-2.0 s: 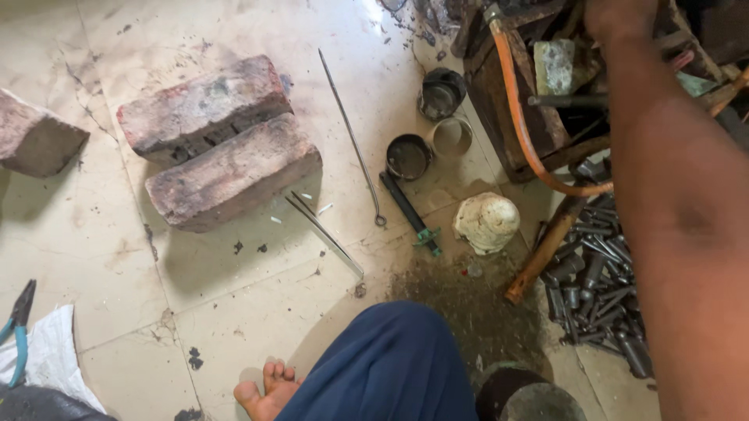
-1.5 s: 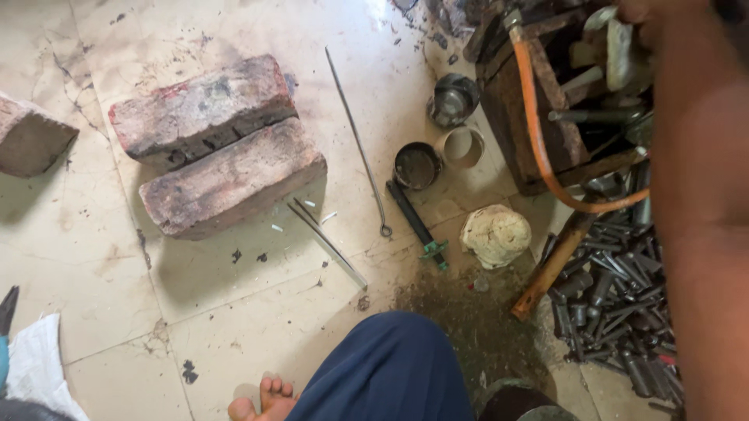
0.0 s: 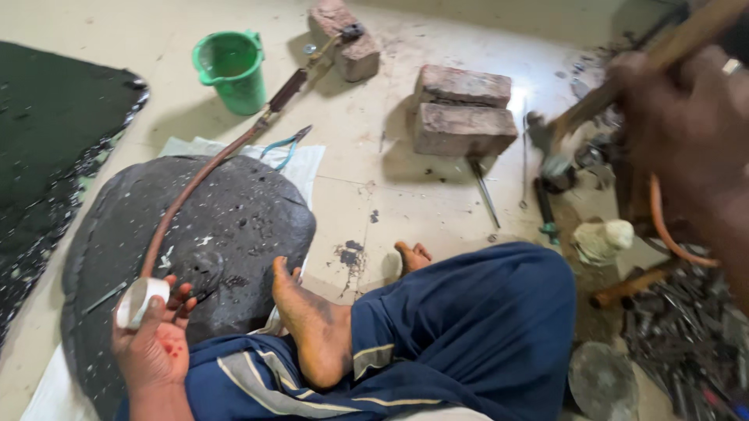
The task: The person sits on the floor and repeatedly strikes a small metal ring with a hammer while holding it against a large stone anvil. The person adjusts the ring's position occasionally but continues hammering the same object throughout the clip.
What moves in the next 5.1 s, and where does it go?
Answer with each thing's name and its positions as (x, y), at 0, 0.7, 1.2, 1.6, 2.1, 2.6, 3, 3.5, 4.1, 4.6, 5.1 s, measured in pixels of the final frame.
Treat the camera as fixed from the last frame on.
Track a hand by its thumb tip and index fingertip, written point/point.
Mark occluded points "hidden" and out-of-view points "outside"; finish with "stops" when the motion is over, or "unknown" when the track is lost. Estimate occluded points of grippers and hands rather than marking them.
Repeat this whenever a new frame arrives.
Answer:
ball-peen hammer: (626, 80) (680, 274) (710, 379) outside outside (451, 246) (438, 230) (526, 272) (662, 366) (651, 352) (658, 369)
heavy square-headed hammer: (638, 283) (638, 283) (638, 283) (638, 283) (638, 283) (638, 283) (635, 259) (730, 319) outside outside outside
left hand: (156, 298)/(145, 280) (251, 257)/(243, 250) (290, 250)/(278, 243) (295, 249)/(280, 241) (299, 236)/(279, 227) (477, 265)/(470, 254) (473, 262)/(471, 250) (573, 297)/(582, 298) (671, 397)/(637, 382) (648, 377)/(621, 366) (641, 377)/(635, 368)
right hand: (619, 111)/(623, 100) outside (679, 356)/(668, 352) outside (651, 336)/(641, 330) (606, 284)/(601, 265) (619, 257)/(629, 260) (703, 325)/(703, 330) outside outside outside

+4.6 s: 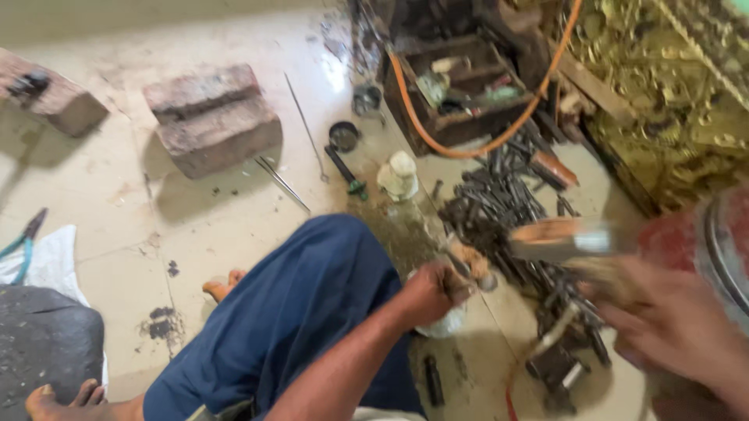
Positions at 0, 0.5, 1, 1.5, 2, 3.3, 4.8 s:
ball-peen hammer: (466, 271) (477, 282) (483, 297) (471, 289) (466, 287) (195, 301) (215, 318)
heavy square-headed hammer: (579, 260) (678, 206) (701, 213) (743, 309) hidden hidden hidden
left hand: (471, 295)/(451, 297) (469, 297)/(463, 290) (465, 303)/(467, 299) (468, 306)/(459, 298) (464, 304)/(456, 297) (221, 285)/(235, 272) outside
right hand: (605, 308)/(599, 282) (618, 300)/(611, 271) (622, 305)/(613, 275) (611, 312)/(603, 281) (608, 317)/(600, 285) (329, 322)/(309, 266) (239, 346)/(237, 329)

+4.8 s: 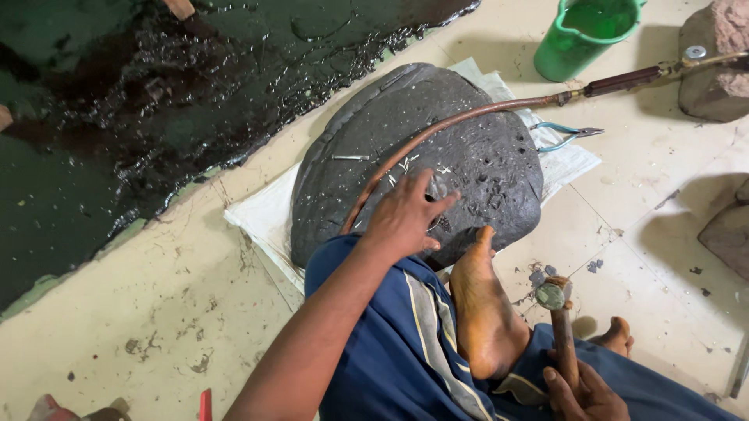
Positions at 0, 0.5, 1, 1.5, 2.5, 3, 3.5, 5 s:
ball-peen hammer: (562, 333) (567, 320) (564, 319) (562, 324) (575, 319) (569, 317) (535, 228) (419, 194)
wide metal ring: (435, 193) (334, 169) hidden hidden hidden (385, 159) (400, 173) (388, 166)
gas torch with brown hose: (620, 82) (620, 82) (619, 82) (592, 97) (550, 111) stops
left hand: (432, 248)/(454, 197) (322, 140)/(333, 136) (365, 185)/(361, 183) (315, 208)/(309, 198) (301, 183)/(270, 171) (406, 144)/(401, 139) (411, 153)/(410, 150) (393, 174)/(388, 132)
right hand: (549, 372)/(554, 356) (563, 368)/(557, 359) (559, 359)/(554, 349) (558, 360)/(552, 357) (571, 357)/(567, 348) (569, 361)/(563, 351) (536, 290)/(530, 274) (433, 228)/(426, 190)

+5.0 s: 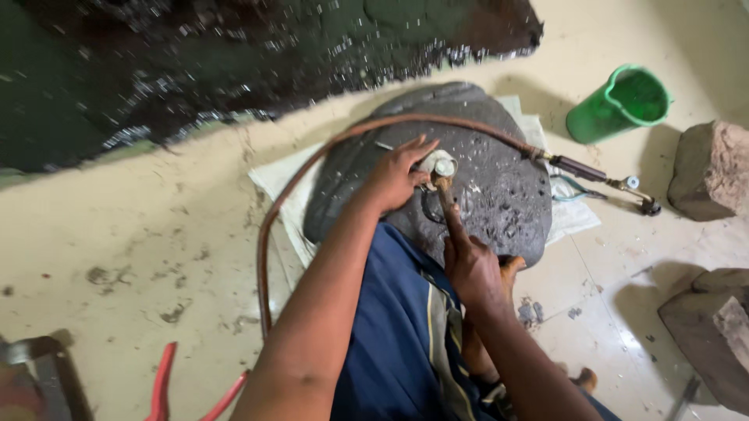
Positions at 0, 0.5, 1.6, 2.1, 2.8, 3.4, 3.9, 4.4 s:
ball-peen hammer: (449, 206) (458, 212) (499, 204) (477, 204) (510, 208) (479, 205) stops
wide metal ring: (429, 171) (437, 172) (446, 184) (445, 188) (446, 185) (438, 185) stops
left hand: (429, 180)/(438, 140) (421, 194)/(449, 144) (445, 134)/(456, 171) (450, 137)/(452, 171) (442, 142)/(444, 165) (437, 134)/(447, 161) (430, 142)/(445, 173) (413, 133)/(445, 168)
right hand: (452, 240)/(458, 203) (458, 240)/(461, 206) (492, 242)/(501, 212) (482, 248)/(482, 217) (498, 242)/(509, 217) (484, 251)/(482, 219) (484, 251)/(484, 220) (478, 251)/(482, 217)

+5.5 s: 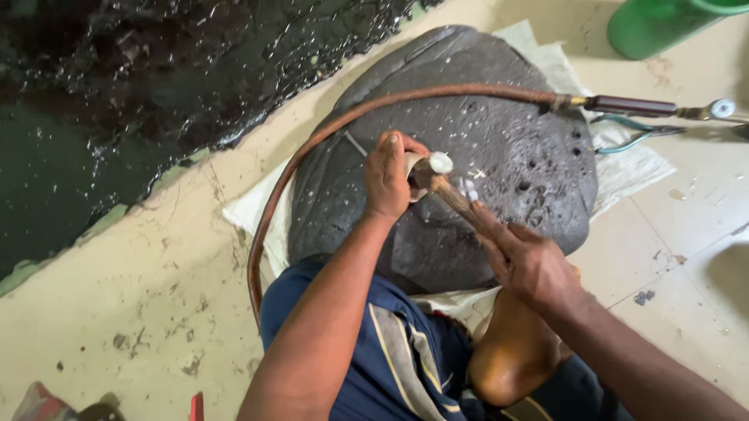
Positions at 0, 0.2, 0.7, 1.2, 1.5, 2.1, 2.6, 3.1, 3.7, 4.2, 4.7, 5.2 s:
ball-peen hammer: (454, 200) (451, 206) (503, 192) (457, 198) (510, 213) (518, 226) (518, 226) (518, 226) (518, 226) (516, 218) (464, 193) (490, 196)
wide metal ring: (414, 177) (412, 177) (421, 172) (417, 177) (423, 166) (308, 115) (338, 114) (355, 108) (432, 147) (436, 167) stops
left hand: (391, 134)/(417, 149) (394, 117)/(433, 154) (402, 128)/(423, 148) (399, 130)/(416, 143) (402, 125)/(424, 145) (240, 89)/(307, 87) (276, 79)/(334, 83) (296, 71)/(351, 81) (420, 107)/(442, 121) (430, 118)/(453, 151) (423, 110)/(454, 152) (419, 110)/(446, 153)
right hand: (483, 251)/(475, 211) (482, 250)/(476, 213) (499, 236)/(501, 199) (490, 248)/(491, 204) (540, 251)/(533, 234) outside (422, 245)/(412, 199) (408, 235)/(420, 188) (445, 288)/(429, 269) (517, 252)/(519, 231) (494, 239)/(493, 191) (508, 229)/(502, 193)

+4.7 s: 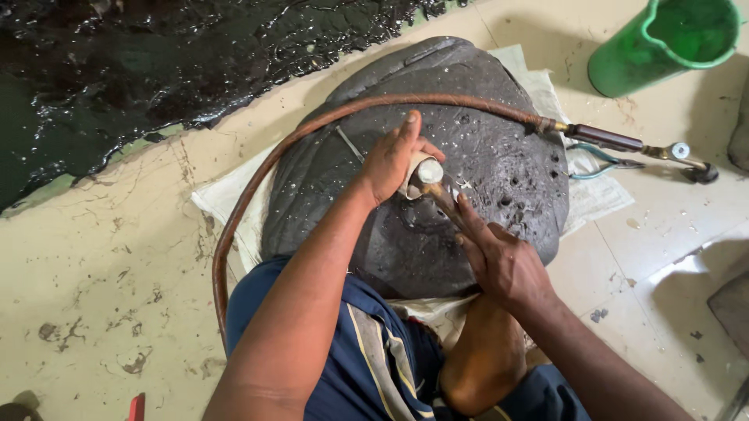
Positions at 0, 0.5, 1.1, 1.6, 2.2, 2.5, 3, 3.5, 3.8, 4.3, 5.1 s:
ball-peen hammer: (446, 203) (474, 209) (533, 222) (450, 204) (446, 200) (447, 209) (584, 204) (453, 211) (459, 210) (512, 204) (433, 211)
left hand: (416, 117)/(438, 163) (413, 116)/(431, 163) (408, 120)/(428, 163) (402, 121)/(424, 157) (396, 134)/(407, 153) (393, 137)/(404, 152) (405, 141)/(414, 164) (395, 143)/(407, 157) (402, 128)/(411, 161) (392, 137)/(409, 157) (413, 120)/(426, 145)
right hand: (467, 251)/(471, 204) (484, 243)/(482, 207) (488, 262)/(478, 229) (472, 254)/(465, 217) (472, 260)/(466, 226) (476, 264)/(470, 220) (516, 259)/(518, 244) (471, 262)/(470, 221) (482, 257)/(484, 220) (497, 260)/(506, 225) (433, 253)/(440, 212)

